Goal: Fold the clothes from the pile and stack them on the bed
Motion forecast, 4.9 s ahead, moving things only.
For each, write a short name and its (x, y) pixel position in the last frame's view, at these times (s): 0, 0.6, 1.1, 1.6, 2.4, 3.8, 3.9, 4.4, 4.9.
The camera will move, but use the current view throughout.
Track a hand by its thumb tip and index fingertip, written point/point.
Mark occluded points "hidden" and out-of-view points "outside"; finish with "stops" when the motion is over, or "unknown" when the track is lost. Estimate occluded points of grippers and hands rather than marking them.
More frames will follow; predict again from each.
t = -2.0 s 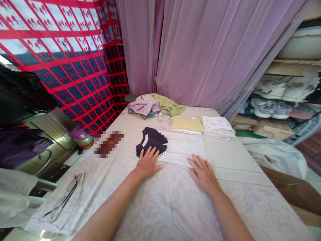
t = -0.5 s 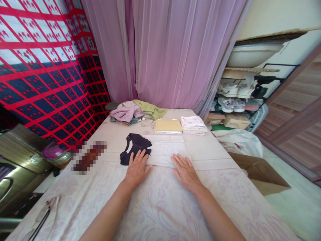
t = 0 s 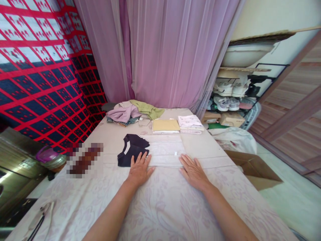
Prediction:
left hand: (154, 167)/(151, 156) (153, 168)/(149, 154) (151, 166)/(146, 155) (150, 165)/(145, 154) (150, 167)/(145, 156) (151, 166)/(146, 155) (148, 165)/(142, 153) (140, 167)/(134, 156) (139, 167)/(133, 156)
right hand: (182, 169)/(179, 158) (183, 167)/(182, 159) (183, 167)/(182, 159) (183, 166)/(183, 158) (183, 168)/(183, 160) (184, 167)/(184, 159) (184, 167)/(184, 160) (184, 167)/(183, 160) (188, 162)/(191, 158)

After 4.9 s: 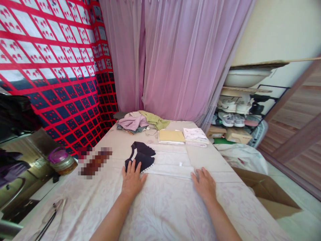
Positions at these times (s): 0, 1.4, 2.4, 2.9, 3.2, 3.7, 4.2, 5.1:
left hand: (144, 174)/(140, 163) (143, 174)/(141, 164) (143, 175)/(141, 165) (142, 175)/(141, 165) (143, 175)/(141, 165) (143, 175)/(141, 165) (143, 174)/(141, 164) (171, 160)/(166, 152)
right hand: (193, 174)/(196, 170) (190, 167)/(193, 162) (185, 153)/(183, 153) (186, 152)/(185, 154) (182, 154)/(180, 152) (166, 153)/(166, 147) (185, 155)/(181, 153) (187, 161)/(188, 164)

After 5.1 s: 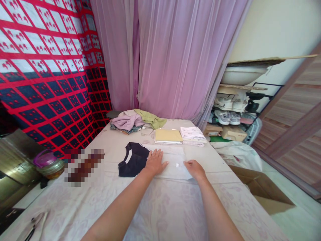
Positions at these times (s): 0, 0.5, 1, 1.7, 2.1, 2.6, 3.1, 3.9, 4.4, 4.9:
white patterned shirt with navy sleeves: (154, 161) (151, 161) (145, 159) stops
left hand: (168, 161)/(163, 152) (170, 151)/(168, 149) (152, 148)/(150, 147) (155, 146)/(153, 144) (154, 145)/(155, 140) (165, 155)/(164, 147) (156, 145)/(153, 145) (168, 157)/(168, 150) (167, 154)/(164, 153) (165, 168)/(163, 164)
right hand: (185, 162)/(186, 164) (175, 160)/(177, 151) (153, 163)/(150, 160) (163, 175)/(158, 172) (161, 177)/(156, 175) (163, 177)/(158, 180) (164, 174)/(161, 178) (164, 173)/(161, 178) (166, 172)/(169, 173) (171, 156)/(170, 155)

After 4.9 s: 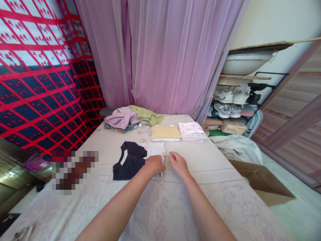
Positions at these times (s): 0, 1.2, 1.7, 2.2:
white patterned shirt with navy sleeves: (140, 160) (128, 164) (129, 161) (129, 160)
left hand: (163, 169)/(161, 164) (113, 173)/(115, 167) (124, 174)/(124, 163) (132, 179)/(136, 169)
right hand: (169, 155)/(168, 154) (123, 147)/(121, 147) (134, 141)/(138, 140) (138, 144)/(140, 144)

